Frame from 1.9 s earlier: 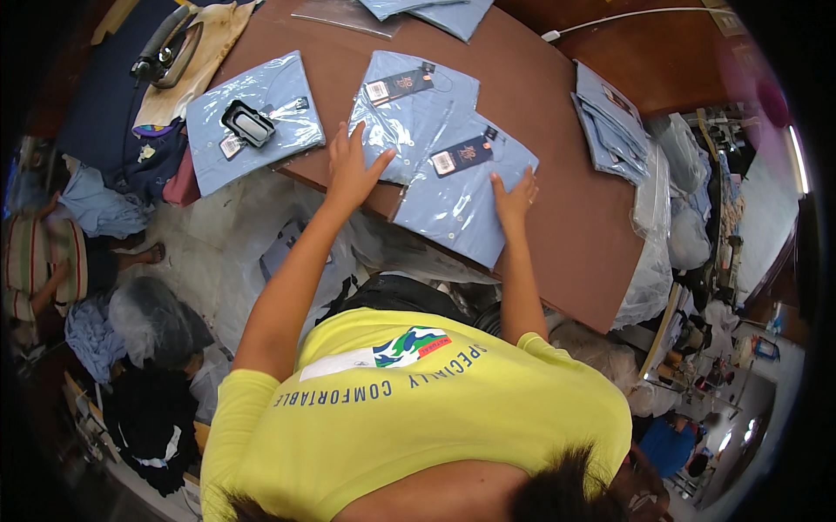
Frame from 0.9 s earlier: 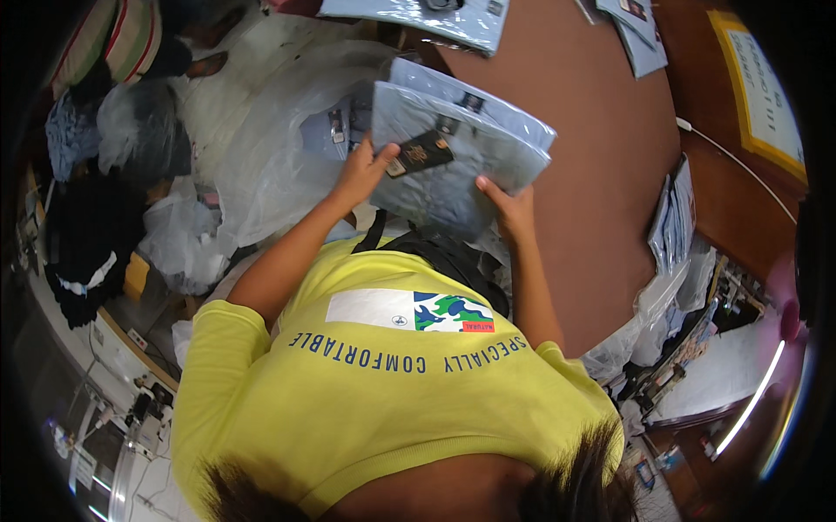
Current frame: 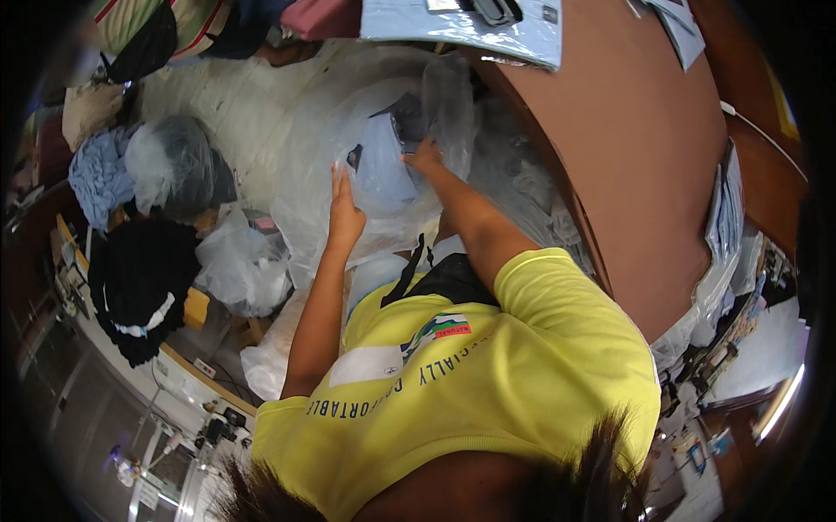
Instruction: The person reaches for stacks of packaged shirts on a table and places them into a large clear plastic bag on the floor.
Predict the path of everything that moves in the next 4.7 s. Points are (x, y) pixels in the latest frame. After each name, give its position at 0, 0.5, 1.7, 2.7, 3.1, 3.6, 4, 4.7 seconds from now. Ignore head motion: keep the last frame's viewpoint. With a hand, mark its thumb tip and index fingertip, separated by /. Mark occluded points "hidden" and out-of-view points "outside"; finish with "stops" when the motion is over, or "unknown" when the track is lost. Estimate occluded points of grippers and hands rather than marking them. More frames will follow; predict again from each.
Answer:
stack of packaged blue shirts: (670, 13) (670, 13) outside (597, 175) (514, 185) (516, 203) (421, 151) (408, 159)
packaged blue shirt: (464, 23) (464, 23) (464, 23) (464, 23) (464, 23) (490, 2) outside outside
large clear plastic bag: (366, 157) (357, 152) (357, 152) (357, 152) (357, 152) (357, 152) (346, 160) (366, 174)
left hand: (350, 210)/(345, 165) (537, 129)/(555, 109) (572, 129)/(589, 97) (558, 171)/(522, 119) (449, 150)/(406, 123) (478, 28)/(451, 16) (340, 139)/(320, 121) (366, 203)/(363, 186)
right hand: (398, 161)/(420, 139) (627, 18)/(616, 10) (661, 23)/(659, 26) (618, 201)/(611, 176) (545, 207)/(548, 181) (551, 235)/(555, 208) (442, 160)/(453, 137) (392, 94)/(395, 93)

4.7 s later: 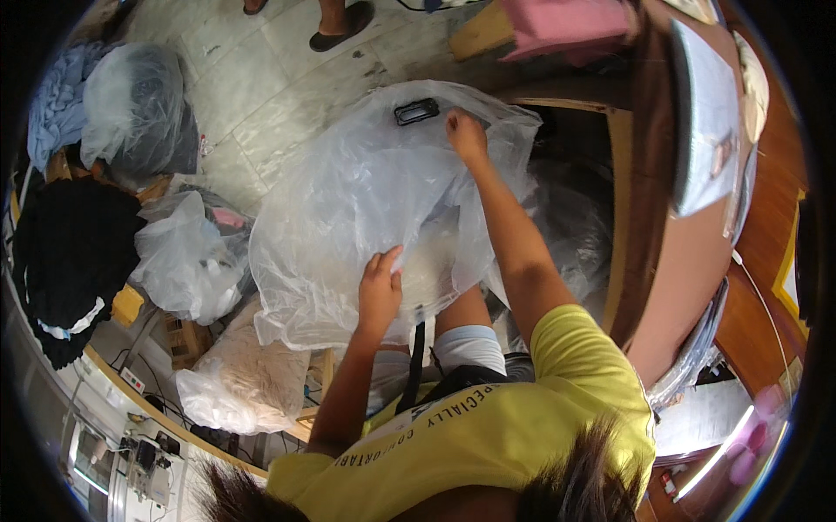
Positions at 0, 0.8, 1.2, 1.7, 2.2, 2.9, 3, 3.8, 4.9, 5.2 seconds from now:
stack of packaged blue shirts: (464, 230) (429, 215) (429, 215) (429, 215) hidden hidden hidden hidden hidden hidden
small black speaker: (417, 112) (425, 154) (758, 162) (739, 151) stops
packaged blue shirt: (744, 188) (744, 188) (744, 188) (744, 185) (711, 263) (683, 284) (677, 285) (713, 254) stops
packaged blue shirts: (711, 320) (711, 320) (711, 320) (711, 320) (711, 320) (715, 324) (717, 328) (689, 347) (712, 382) (712, 382)
packaged blue shirt: hidden hidden hidden (688, 335) (688, 335) (688, 335) (688, 335) (693, 328) (650, 296) (649, 292)
packaged blue shirt: hidden hidden hidden (697, 375) (697, 375) (697, 375) (697, 375) (697, 375) (692, 339) (711, 366)
large clear plastic bag: (379, 209) (400, 203) (437, 205) (482, 237) (520, 281) stops
left hand: (396, 272)/(399, 248) (408, 277)/(408, 249) (435, 278)/(440, 244) (477, 285)/(493, 258) (640, 327)/(655, 316) (655, 289)/(673, 289) (652, 290)/(670, 286) (674, 292)/(687, 256) stops
right hand: (448, 126)/(449, 124) (431, 182)/(423, 147) (736, 174)/(759, 156) (727, 209)/(741, 209) (676, 304)/(690, 296) (703, 317)/(708, 316) (700, 332)/(706, 329) (688, 338)/(696, 342) (682, 348)/(676, 341) (686, 393)/(693, 382)

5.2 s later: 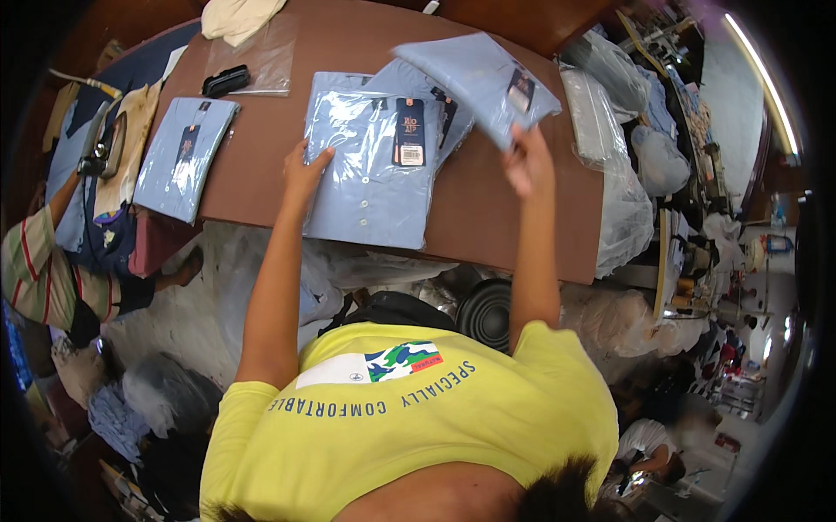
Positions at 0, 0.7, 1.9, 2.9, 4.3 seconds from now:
packaged blue shirt: (481, 81) (388, 168) (305, 310) (268, 306) (268, 306)
large clear plastic bag: (281, 290) (281, 290) (281, 290) (260, 301) (223, 334)
left hand: (330, 151)/(312, 141) (346, 155)/(313, 132) (288, 337)/(300, 328) (283, 345)/(267, 358) (212, 393)/(223, 388)
right hand: (517, 130)/(516, 111) (444, 133)/(433, 137) (277, 284)/(289, 271) (335, 309)/(325, 296) (288, 290)/(288, 291)

